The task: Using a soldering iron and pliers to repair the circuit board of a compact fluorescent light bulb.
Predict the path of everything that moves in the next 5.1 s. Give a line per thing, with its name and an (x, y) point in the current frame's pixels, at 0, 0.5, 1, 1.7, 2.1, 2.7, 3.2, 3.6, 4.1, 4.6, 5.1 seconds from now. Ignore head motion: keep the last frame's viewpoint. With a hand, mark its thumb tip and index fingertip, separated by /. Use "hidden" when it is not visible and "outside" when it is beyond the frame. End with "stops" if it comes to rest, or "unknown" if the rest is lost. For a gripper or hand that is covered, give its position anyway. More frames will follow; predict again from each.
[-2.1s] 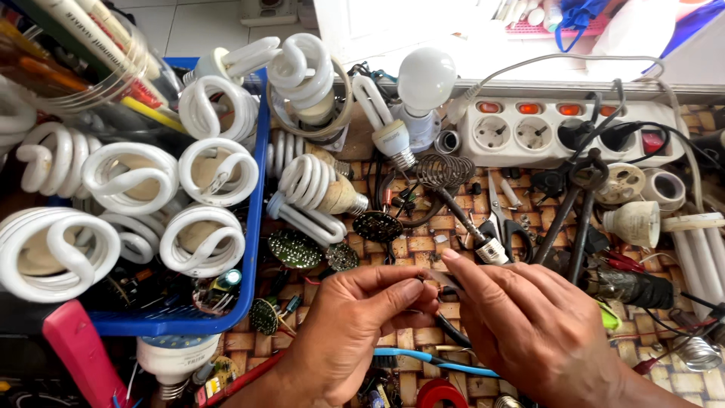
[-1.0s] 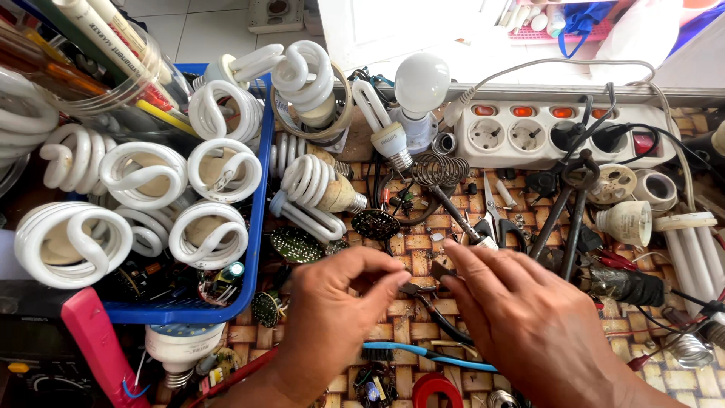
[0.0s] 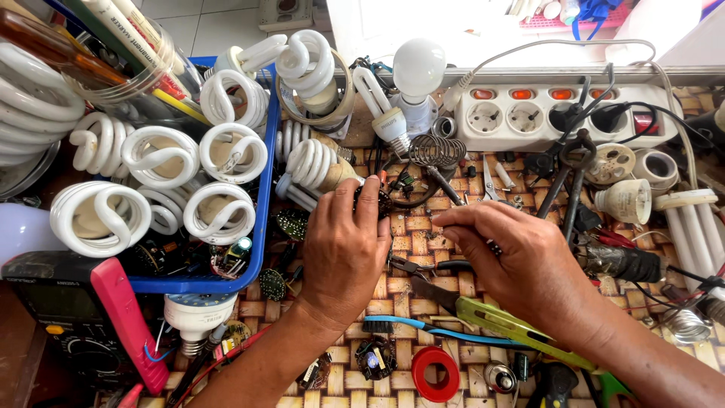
round green circuit board with yellow transformer: (372, 202) (345, 197) (397, 228) (423, 264) (420, 252) (415, 246) (411, 238) (409, 242) (410, 243) (415, 242) (417, 241)
tiny electronic component with wire leads: (436, 228) (455, 216) (467, 218) (436, 254) (441, 243) (438, 240) (448, 248) (446, 250) (445, 251) (449, 244) (450, 237)
left hand: (389, 219)/(375, 177) (348, 211)/(336, 167) (369, 232)/(402, 205) (417, 253)/(440, 270) (429, 269)/(435, 271) (423, 266)/(424, 230) (410, 262)/(411, 242) (405, 269)/(409, 249) (403, 272)/(403, 256) (400, 265)/(405, 255) (429, 268)/(407, 248)
right hand: (452, 234)/(439, 222) (468, 217)/(462, 209) (478, 229)/(474, 218) (447, 269)/(444, 260) (452, 251)/(450, 240) (449, 247)/(449, 234) (460, 257)/(462, 245) (458, 260)/(460, 248) (459, 260)/(458, 248) (458, 252)/(456, 240) (456, 245)/(455, 237)

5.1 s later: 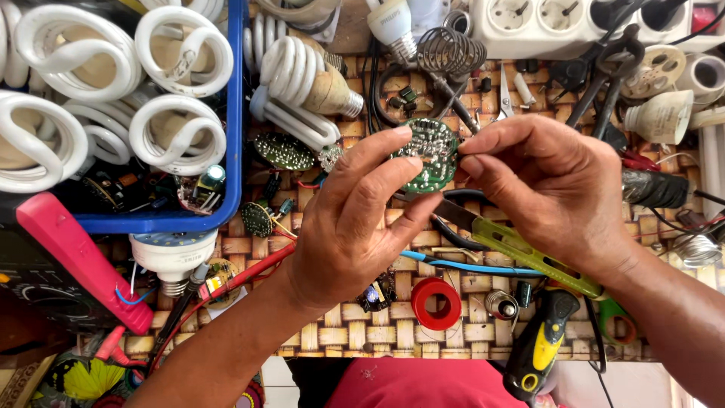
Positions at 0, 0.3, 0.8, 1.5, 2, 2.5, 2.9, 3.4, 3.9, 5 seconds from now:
round green circuit board with yellow transformer: (426, 155) (426, 154) (414, 159) (425, 173) (438, 175) (445, 189) (460, 189) (454, 182) (422, 162) (417, 174)
tiny electronic component with wire leads: (459, 154) (458, 154) (452, 160) (459, 151) (464, 149) (458, 155) (463, 152) (463, 149) (451, 171) (443, 182)
left hand: (434, 191)/(412, 166) (432, 194)/(412, 162) (428, 180)/(401, 127) (440, 209)/(408, 146) (439, 210)/(420, 149) (460, 231)/(429, 173) (454, 232)/(449, 178) (457, 228)/(445, 178) (435, 188)/(414, 173) (431, 198)/(414, 184)
right hand: (467, 164)/(465, 154) (466, 163)/(468, 153) (462, 168)/(461, 154) (472, 156)/(466, 150) (475, 157)/(470, 147) (472, 163)/(461, 153) (477, 156)/(471, 149) (478, 157)/(465, 151) (460, 183)/(464, 176) (452, 190)/(452, 181)

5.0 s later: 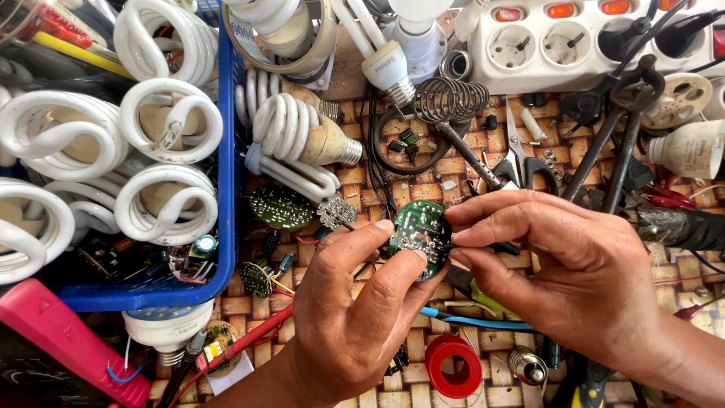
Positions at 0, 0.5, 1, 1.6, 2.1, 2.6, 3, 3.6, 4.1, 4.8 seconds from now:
round green circuit board with yellow transformer: (419, 239) (425, 241) (425, 242) (426, 237) (426, 239) (427, 240) (428, 239) (430, 238) (426, 234) (414, 263)
left hand: (436, 264)/(416, 252) (437, 281)/(420, 268) (448, 274)/(418, 268) (450, 262)/(423, 259) (450, 262)/(422, 261) (451, 264)/(425, 264) (454, 268)/(426, 265) (450, 268)/(429, 265) (448, 262)/(428, 259) (432, 253)/(406, 232)
right hand: (460, 255)/(458, 245) (454, 261)/(463, 257) (455, 266)/(461, 255) (460, 256)/(465, 248) (462, 257)/(464, 248) (463, 263)/(462, 250) (461, 267)/(464, 252) (458, 264)/(460, 250) (461, 256)/(459, 247) (469, 241)/(449, 229)

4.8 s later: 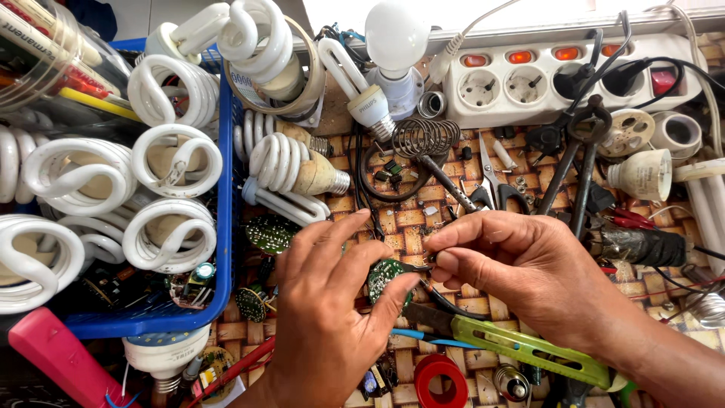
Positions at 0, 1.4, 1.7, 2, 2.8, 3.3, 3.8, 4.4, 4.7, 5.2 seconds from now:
yellow-green utility knife: (515, 345) (484, 351) (508, 330) (516, 273) (514, 293) (504, 288) (500, 285) (496, 288) (495, 288) (498, 282)
round green circuit board with yellow transformer: (390, 282) (378, 317) stops
tiny electronic component with wire leads: (429, 260) (394, 247) (383, 235) (384, 240) (418, 269) (412, 268) (410, 267) (412, 272) (410, 272) (420, 270)
left hand: (410, 273)/(386, 254) (386, 257)/(383, 239) (381, 246)/(379, 225) (386, 251)/(379, 232) (420, 291)/(414, 267) (412, 279)/(403, 268) (410, 280)/(397, 269) (408, 281)/(395, 272) (410, 280)/(399, 274) (409, 278)/(401, 243)
right hand: (445, 262)/(427, 251) (464, 372)/(454, 334) (481, 345)/(455, 315) (485, 300)/(464, 280) (436, 278)/(417, 247) (435, 284)/(422, 250) (435, 279)/(424, 245) (430, 283)/(417, 250) (430, 282)/(412, 248) (436, 275)/(428, 242)

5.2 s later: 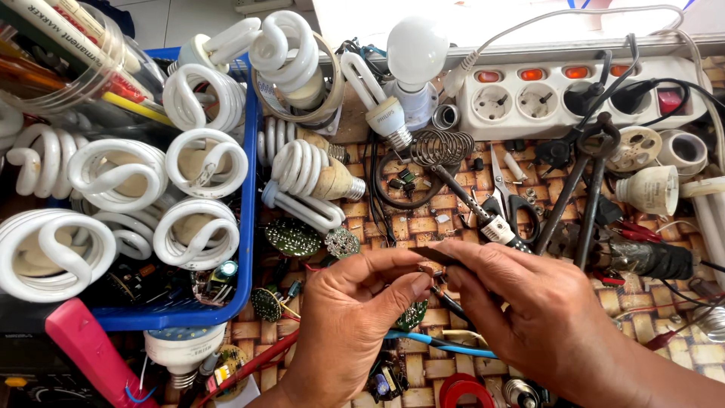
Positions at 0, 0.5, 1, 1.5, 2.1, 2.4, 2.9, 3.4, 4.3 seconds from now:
yellow-green utility knife: (512, 288) (502, 292) (518, 282) (535, 272) (514, 298) (514, 304) (497, 316) (524, 338) (524, 338)
round green circuit board with yellow transformer: (411, 311) (411, 311) (411, 311) (411, 311) (411, 311) (411, 311) (411, 311) (410, 303) (415, 218)
tiny electronic component with wire leads: (435, 274) (431, 278) (429, 272) (434, 283) (431, 276) (430, 279) (431, 281) (436, 271) (444, 220)
left hand: (425, 282)/(416, 248) (427, 282)/(437, 267) (418, 278)/(426, 259) (431, 286)/(440, 271) (423, 279)/(426, 272) (420, 277)/(431, 281) (409, 272)/(416, 271) (401, 339)/(412, 267) (433, 239)/(411, 186)
right hand: (452, 280)/(445, 247) (450, 290)/(428, 254) (468, 268)/(450, 238) (479, 258)/(460, 226) (432, 302)/(447, 272) (462, 343)/(434, 292) (437, 301)/(450, 289) (447, 264)/(441, 250) (454, 226)/(450, 217)

